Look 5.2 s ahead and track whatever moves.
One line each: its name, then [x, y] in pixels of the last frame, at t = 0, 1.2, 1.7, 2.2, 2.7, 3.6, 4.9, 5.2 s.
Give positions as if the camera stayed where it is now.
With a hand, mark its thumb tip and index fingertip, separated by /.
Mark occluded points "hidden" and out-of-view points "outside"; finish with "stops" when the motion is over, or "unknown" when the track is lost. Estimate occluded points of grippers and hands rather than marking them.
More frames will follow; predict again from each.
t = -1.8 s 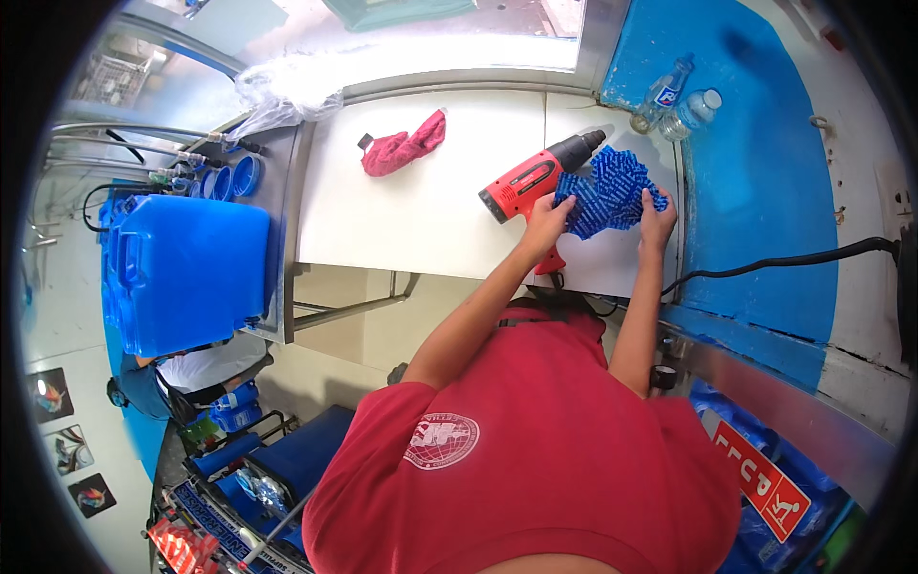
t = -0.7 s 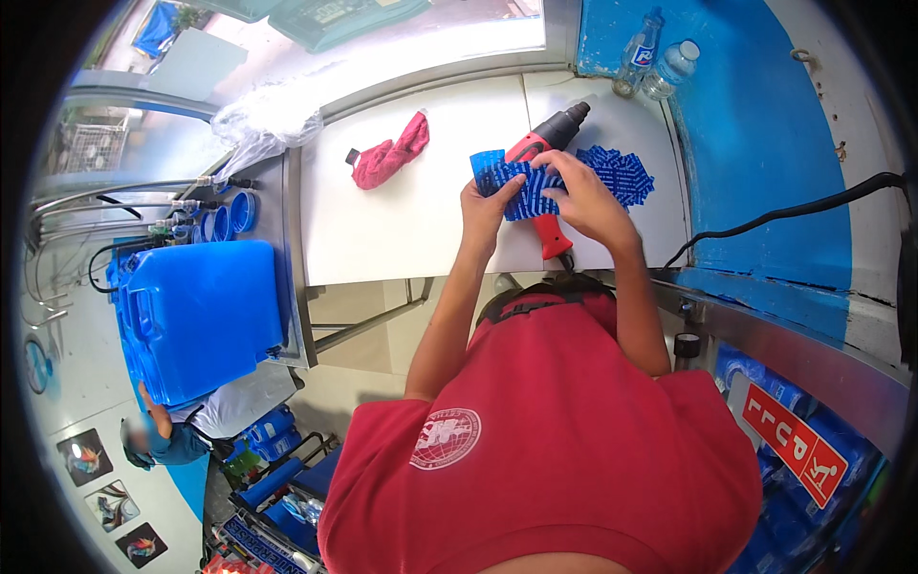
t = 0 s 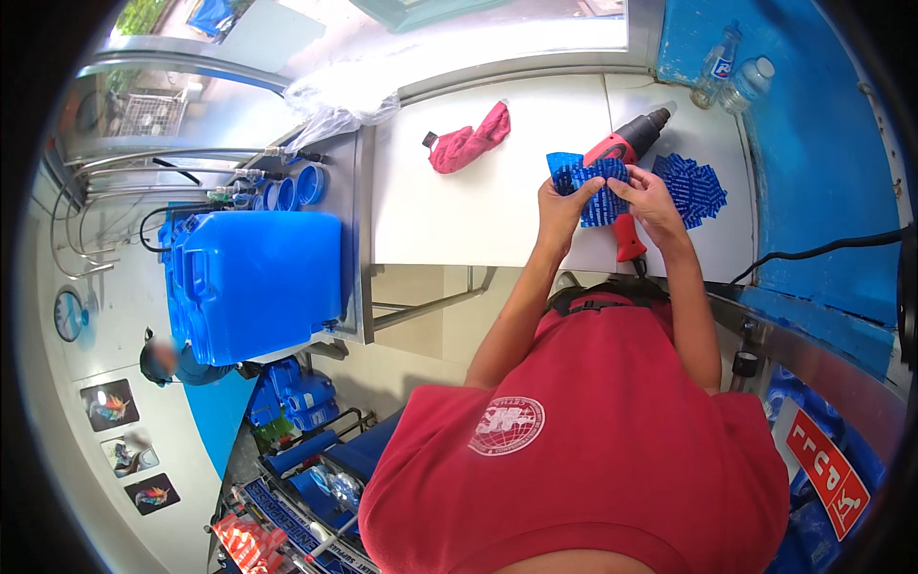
left hand: [598, 178]/[590, 175] [580, 174]/[575, 169] [574, 175]/[578, 167] [566, 170]/[580, 167] [590, 185]/[602, 190] [593, 212]/[598, 202] [595, 171]/[606, 176] [602, 171]/[616, 173]
right hand: [610, 179]/[608, 167] [608, 173]/[607, 166] [609, 170]/[607, 162] [615, 173]/[616, 165] [597, 187]/[608, 167] [595, 193]/[590, 173] [674, 178]/[679, 171] [611, 184]/[619, 173]

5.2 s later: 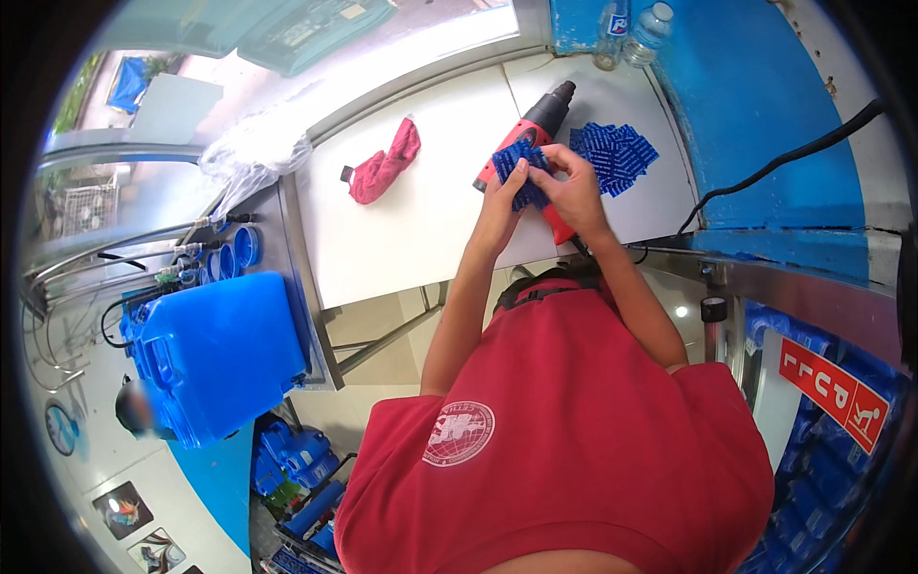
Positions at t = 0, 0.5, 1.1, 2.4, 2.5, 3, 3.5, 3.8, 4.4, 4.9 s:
bunch of blue printed plastic seals: [521, 172] [525, 193] [508, 189] [499, 166] [493, 172] [508, 183] [498, 180] [503, 178] [517, 163] [478, 176]
left hand: [515, 160]/[531, 158] [524, 177]/[535, 176] [517, 177]/[535, 173] [499, 162]/[514, 162] [494, 165]/[510, 163] [511, 181]/[524, 172] [515, 178]/[524, 167] [519, 173]/[527, 164] [516, 162]/[531, 159] [481, 167]/[499, 163]
right hand: [528, 171]/[534, 158] [525, 182]/[530, 171] [609, 162]/[615, 149] [509, 197]/[521, 149] [510, 212]/[523, 145] [534, 200]/[529, 143] [625, 149]/[632, 131] [636, 145]/[655, 119] [534, 164]/[539, 152] [568, 154]/[579, 136]

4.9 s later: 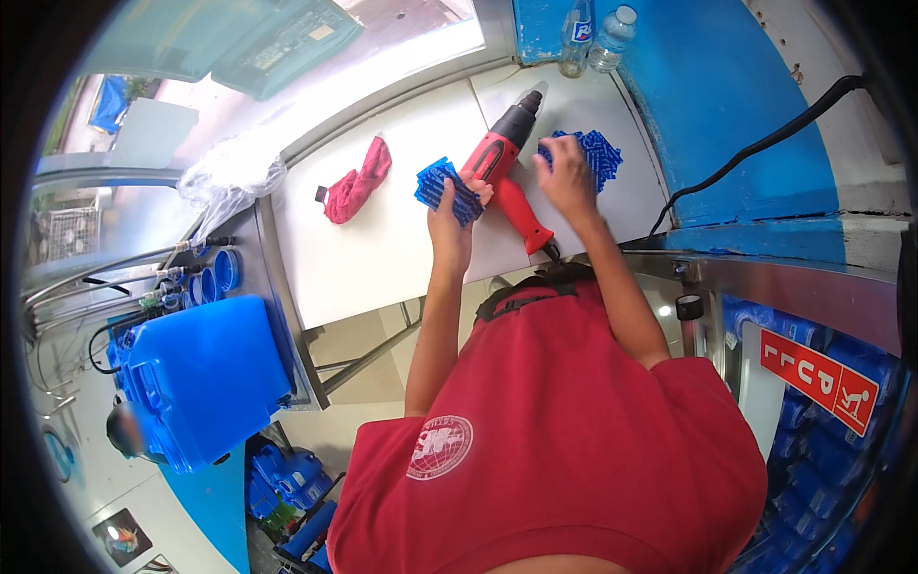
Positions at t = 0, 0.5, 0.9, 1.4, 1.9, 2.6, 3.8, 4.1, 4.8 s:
bunch of blue printed plastic seals: [448, 191] [461, 193] [467, 196] [469, 193] [491, 170] [491, 177] [502, 223] [492, 212] [459, 191]
left hand: [450, 182]/[468, 177] [465, 181]/[482, 177] [470, 186]/[490, 179] [478, 183]/[495, 178] [515, 169]/[514, 157] [491, 177]/[490, 175] [484, 181]/[514, 189] [470, 176]/[507, 186] [466, 183]/[471, 166]
right hand: [536, 164]/[546, 145] [529, 157]/[539, 138] [530, 174]/[536, 152] [577, 150]/[586, 136] [537, 145]/[543, 140] [529, 161]/[534, 147] [503, 206]/[497, 182] [505, 199]/[519, 184] [493, 221]/[498, 216]

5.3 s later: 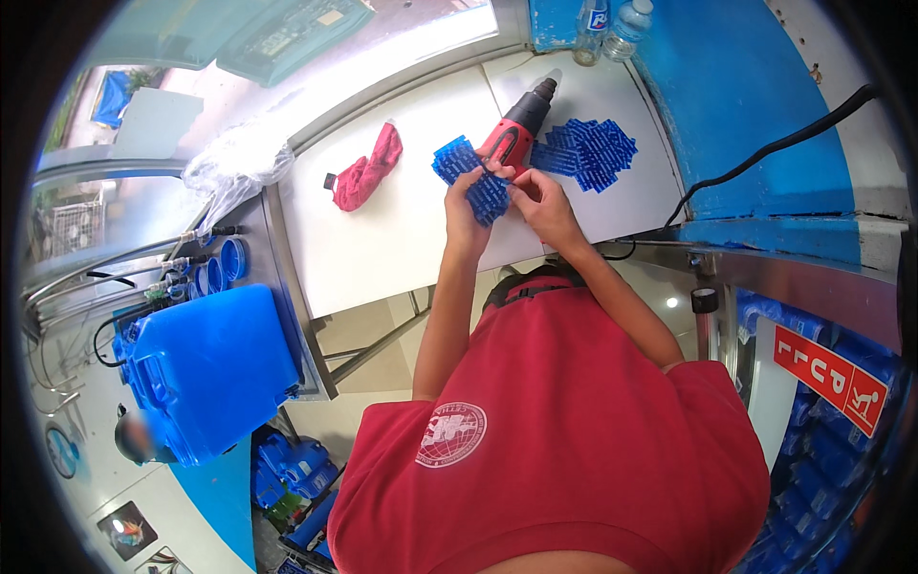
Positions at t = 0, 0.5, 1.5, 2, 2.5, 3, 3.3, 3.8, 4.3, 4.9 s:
bunch of blue printed plastic seals: [470, 178] [469, 185] [493, 182] [493, 197] [498, 193] [492, 171] [511, 151] [503, 162] stops
left hand: [477, 169]/[484, 151] [460, 161]/[480, 146] [504, 176]/[513, 167] [501, 184]/[515, 176] [506, 187]/[524, 184] [514, 167]/[518, 159] [512, 153]/[512, 149] [513, 168]/[502, 155] [508, 168]/[499, 159] [512, 173]/[503, 164]
right hand: [507, 191]/[509, 193] [501, 227]/[500, 166] [500, 214]/[484, 139] [501, 220]/[495, 153] [601, 148]/[610, 139] [610, 117]/[611, 118] [554, 151]/[552, 145] [536, 155]/[538, 150] [544, 155]/[547, 142] [542, 149]/[544, 145]

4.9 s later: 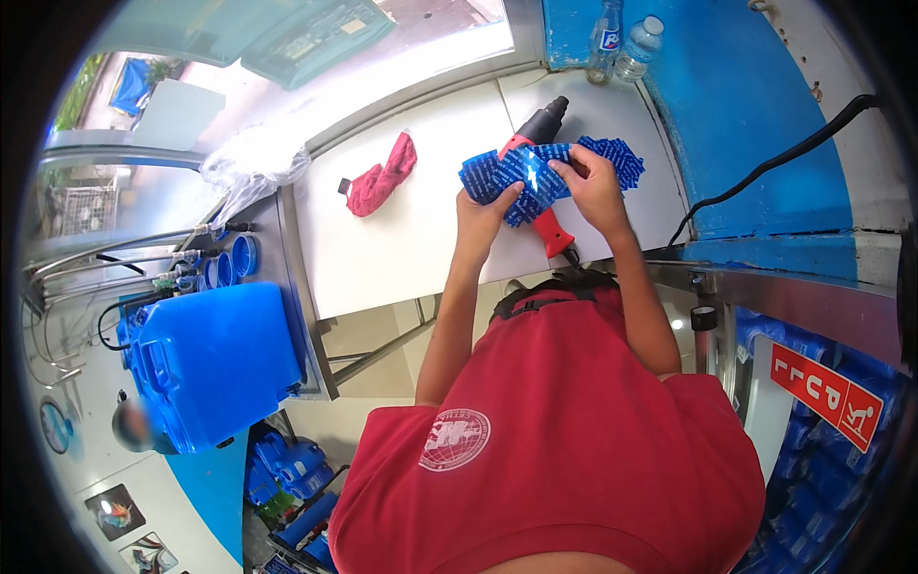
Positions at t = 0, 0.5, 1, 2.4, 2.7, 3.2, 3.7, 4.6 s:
bunch of blue printed plastic seals: [515, 179] [513, 178] [507, 180] [499, 181] [496, 180] [492, 180] [486, 187] [504, 182]
left hand: [521, 187]/[513, 178] [514, 187]/[508, 182] [515, 184]/[503, 173] [504, 185]/[494, 173] [490, 181]/[484, 172] [498, 180]/[486, 172] [473, 178]/[480, 176] [490, 182]/[501, 179]
right hand: [552, 165]/[553, 161] [556, 158]/[556, 150] [546, 167]/[543, 158] [527, 179]/[521, 172] [536, 171]/[532, 167] [527, 176]/[517, 168] [514, 181]/[516, 179] [533, 171]/[535, 160]

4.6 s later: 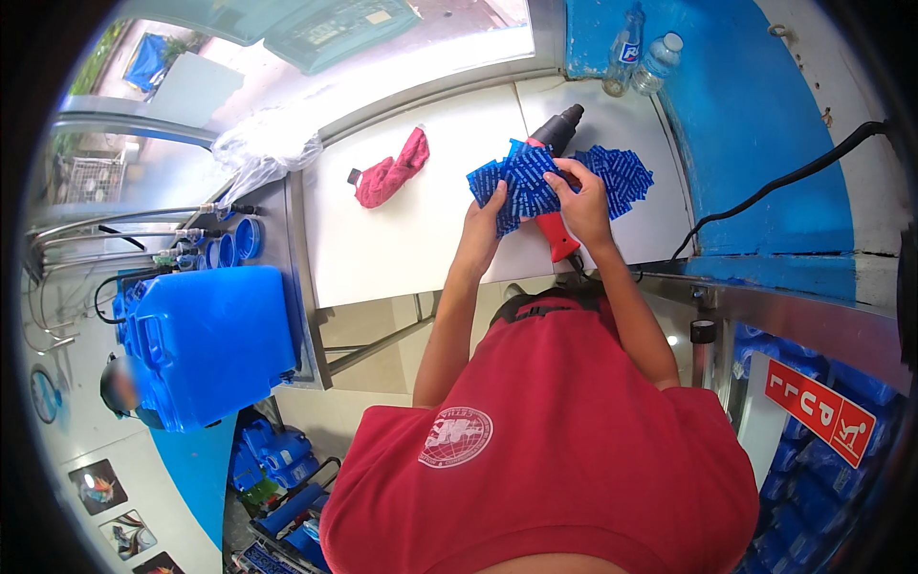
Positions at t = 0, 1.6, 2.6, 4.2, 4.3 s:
bunch of blue printed plastic seals: [515, 184] [497, 208] [524, 223] [527, 206] [530, 206]
left hand: [501, 183]/[512, 181] [505, 185]/[516, 191] [539, 212]/[549, 204] [535, 177]/[555, 182] [542, 178]/[559, 183]
right hand: [545, 175]/[548, 164] [577, 184]/[577, 166] [606, 179]/[620, 173] [615, 168]/[631, 152] [619, 165]/[634, 149]

